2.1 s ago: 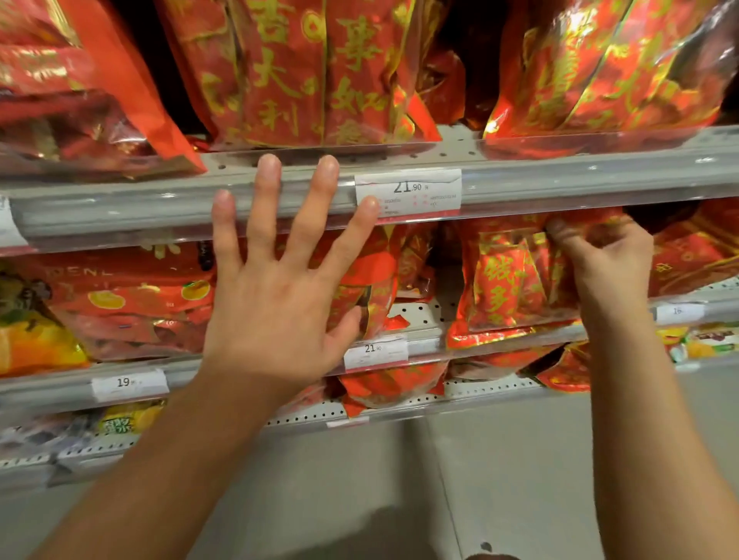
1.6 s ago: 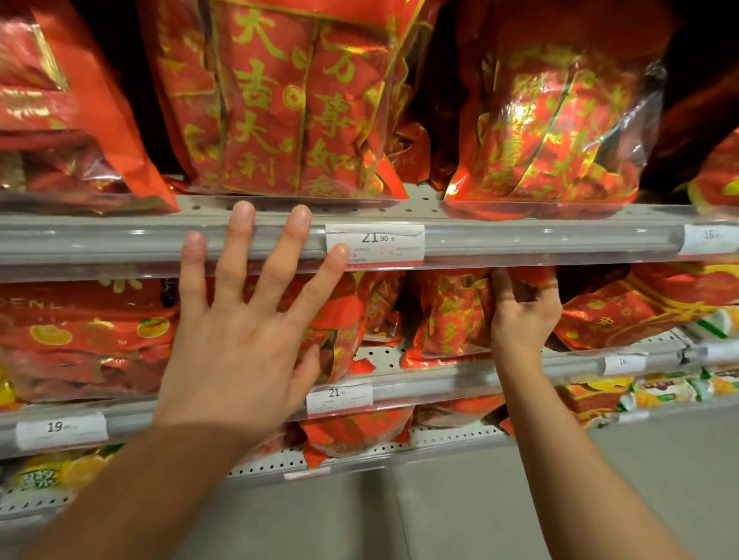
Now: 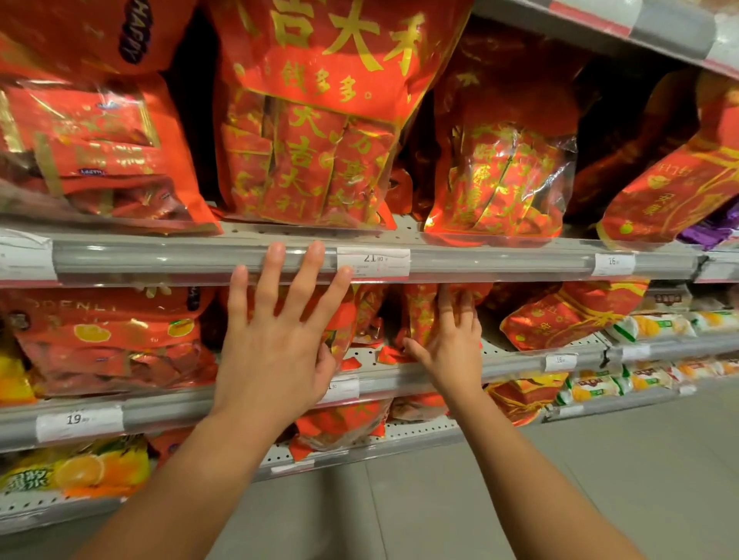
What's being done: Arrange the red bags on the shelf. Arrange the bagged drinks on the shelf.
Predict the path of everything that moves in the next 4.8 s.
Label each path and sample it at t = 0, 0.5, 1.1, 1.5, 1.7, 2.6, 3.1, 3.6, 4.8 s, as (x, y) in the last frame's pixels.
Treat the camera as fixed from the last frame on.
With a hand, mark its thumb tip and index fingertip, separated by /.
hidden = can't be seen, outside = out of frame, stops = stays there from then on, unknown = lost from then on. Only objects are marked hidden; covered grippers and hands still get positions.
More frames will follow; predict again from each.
left hand: (322, 344)/(338, 264) (320, 349)/(329, 260) (118, 337)/(57, 252) (95, 335)/(54, 248) outside/(13, 219) unknown
right hand: (402, 336)/(448, 287) (393, 352)/(408, 301) (294, 337)/(302, 259) (289, 357)/(310, 255) (482, 325)/(436, 257) unknown

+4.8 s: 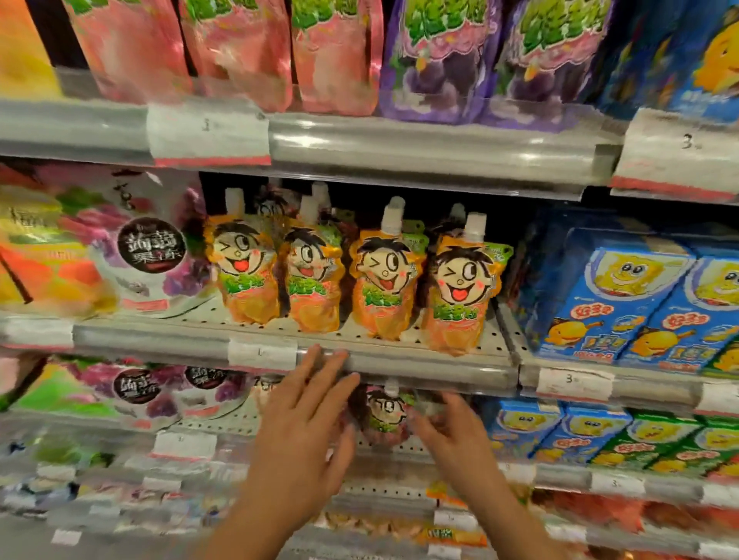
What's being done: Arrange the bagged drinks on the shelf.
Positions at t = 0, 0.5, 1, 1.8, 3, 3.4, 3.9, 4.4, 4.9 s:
pink drink pouch: (385, 413) (389, 448) (440, 479) (536, 349) (358, 263) (363, 290) (311, 408) stops
purple drink pouch: (548, 58) (548, 58) (548, 58) (548, 58) outside (683, 47) (498, 390) (440, 457) (432, 425)
left hand: (352, 425)/(354, 377) (341, 411)/(351, 384) (401, 399)/(398, 370) (634, 320)/(588, 252) (351, 206)/(380, 122) (361, 257)/(344, 241) (308, 373)/(307, 360) (304, 384)/(290, 389) (302, 384)/(299, 381)
right hand: (408, 409)/(415, 390) (406, 449)/(402, 453) (473, 465)/(472, 462) (608, 297)/(618, 283) outside outside (523, 351)/(530, 341) (449, 432)/(456, 433) (442, 404)/(449, 406)

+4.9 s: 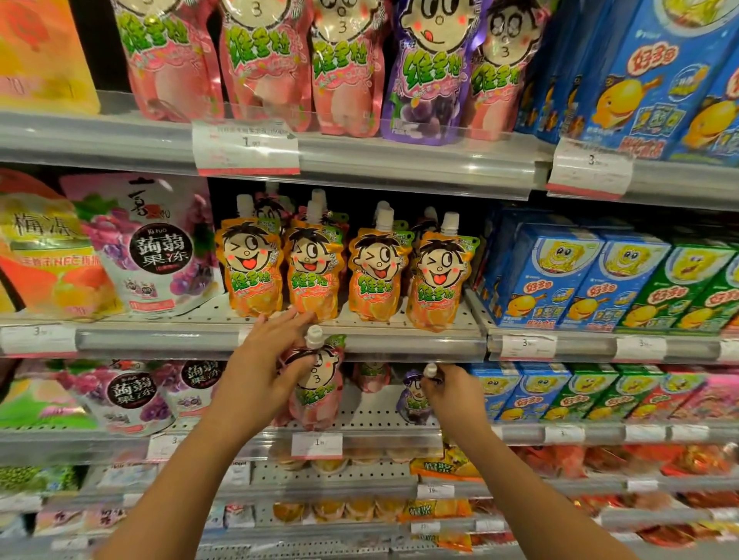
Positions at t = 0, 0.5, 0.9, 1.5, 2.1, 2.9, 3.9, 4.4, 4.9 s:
pink drink pouch: (316, 387) (321, 389) (386, 408) (498, 273) (571, 26) (519, 64) (506, 89) stops
purple drink pouch: (432, 67) (432, 67) (432, 67) (432, 67) (432, 67) (432, 67) (432, 60) (438, 42) (496, 293)
left hand: (316, 360)/(310, 361) (321, 364)/(315, 366) (398, 378)/(407, 354) (410, 210)/(414, 181) (394, 208)/(395, 164) (395, 219)/(397, 168) (397, 222)/(399, 167) (395, 222)/(397, 166) (390, 224)/(391, 165)
right hand: (425, 378)/(431, 380) (418, 425)/(412, 409) (409, 377)/(406, 359) (574, 228)/(565, 227) outside outside outside outside (530, 211)/(556, 194)

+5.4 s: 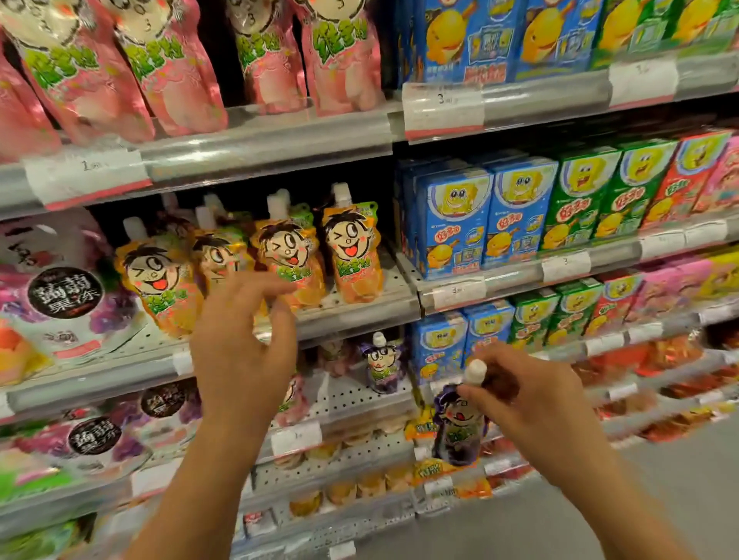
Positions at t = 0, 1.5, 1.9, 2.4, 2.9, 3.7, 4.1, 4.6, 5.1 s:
purple drink pouch: (460, 423) (465, 480) (389, 460) (332, 391) (329, 379) (325, 362) (334, 358) stops
pink drink pouch: (335, 356) (349, 387) (294, 443) (248, 428) (248, 428) (253, 431) (260, 440) (288, 414) (326, 252)
left hand: (275, 301)/(290, 289) (335, 383)/(334, 376) (282, 432)/(282, 411) (242, 416)/(239, 403) (242, 414)/(237, 404) (245, 417)/(239, 408) (253, 422)/(245, 412) (285, 365)/(279, 342) (201, 223)/(155, 151)
right hand: (456, 393)/(471, 380) (467, 471)/(476, 452) (396, 443)/(401, 435) (342, 376)/(344, 375) (337, 340)/(340, 343) (330, 355)/(336, 342) (277, 431)/(280, 408) (273, 403)/(276, 360) (297, 230)/(319, 207)

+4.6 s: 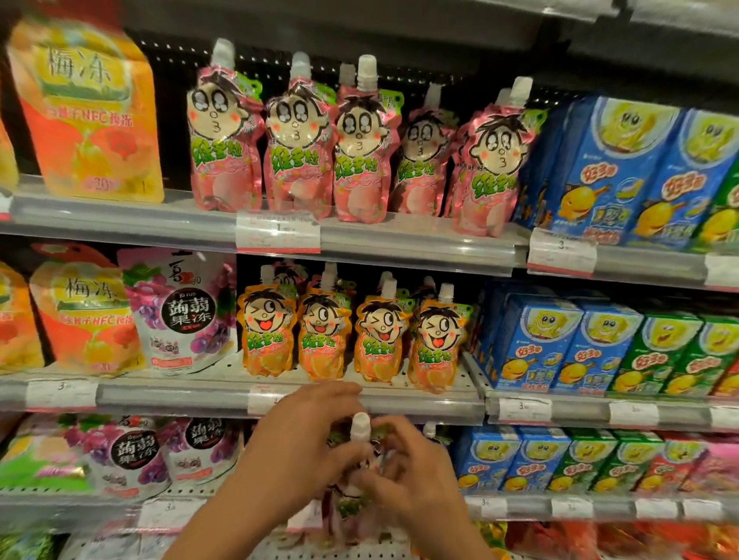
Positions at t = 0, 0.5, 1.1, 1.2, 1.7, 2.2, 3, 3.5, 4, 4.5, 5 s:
purple drink pouch: (434, 436) (434, 436) (434, 436) (434, 436) (434, 436) (434, 436) (434, 436) (434, 436) (424, 460) (412, 475) (377, 461)
pink drink pouch: (352, 491) (442, 346) (449, 139) (437, 154) (434, 168) (422, 170) stops
left hand: (379, 441)/(374, 415) (352, 295)/(334, 231) (341, 310)/(338, 235) (340, 309)/(338, 236) (344, 310)/(339, 235) (344, 311)/(339, 234) (342, 304)/(341, 235) (316, 446)/(315, 404) (313, 452)/(304, 406) (312, 464)/(302, 406) (311, 466)/(301, 405)
right hand: (352, 475)/(362, 432) (444, 328)/(467, 314) (451, 105)/(484, 92) (438, 123)/(468, 112) (441, 122)/(460, 89) (416, 94)/(434, 89) (459, 333)/(460, 322) (454, 453)/(458, 442) (420, 452)/(432, 423) (422, 452)/(426, 454) (387, 438)/(392, 440)

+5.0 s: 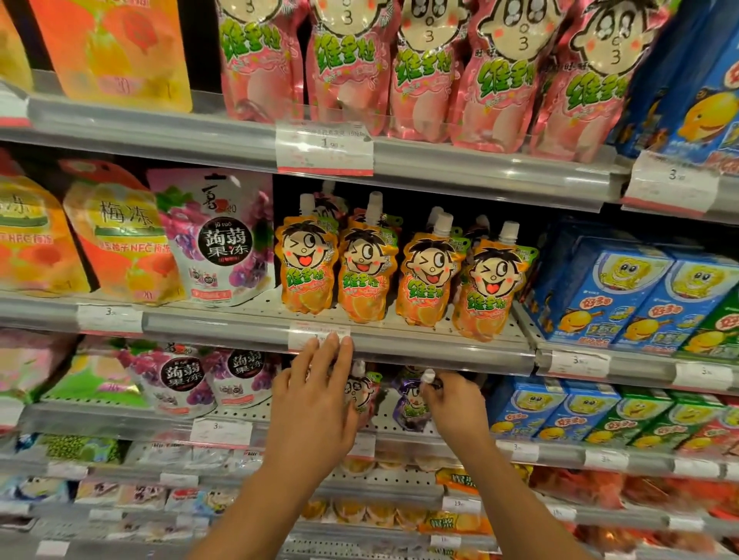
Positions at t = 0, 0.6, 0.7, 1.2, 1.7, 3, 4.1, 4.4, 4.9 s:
pink drink pouch: (361, 395) (361, 395) (361, 395) (362, 390) (361, 406) (489, 360) (656, 335) (688, 362) (602, 335)
orange drink pouch: (491, 289) (491, 289) (491, 289) (491, 289) (491, 289) (491, 289) (491, 289) (503, 301) (447, 284)
left hand: (352, 403)/(341, 344) (349, 406)/(342, 346) (349, 405)/(342, 346) (349, 404)/(343, 346) (350, 409)/(343, 345) (405, 281)/(402, 238) (517, 277)/(514, 217) (530, 273)/(515, 232) (486, 223)/(458, 212)
right hand: (425, 381)/(430, 383) (436, 405)/(434, 380) (425, 405)/(420, 387) (365, 394)/(369, 362) (364, 389)/(368, 382) (546, 324)/(541, 351) outside outside (664, 290)/(666, 317)

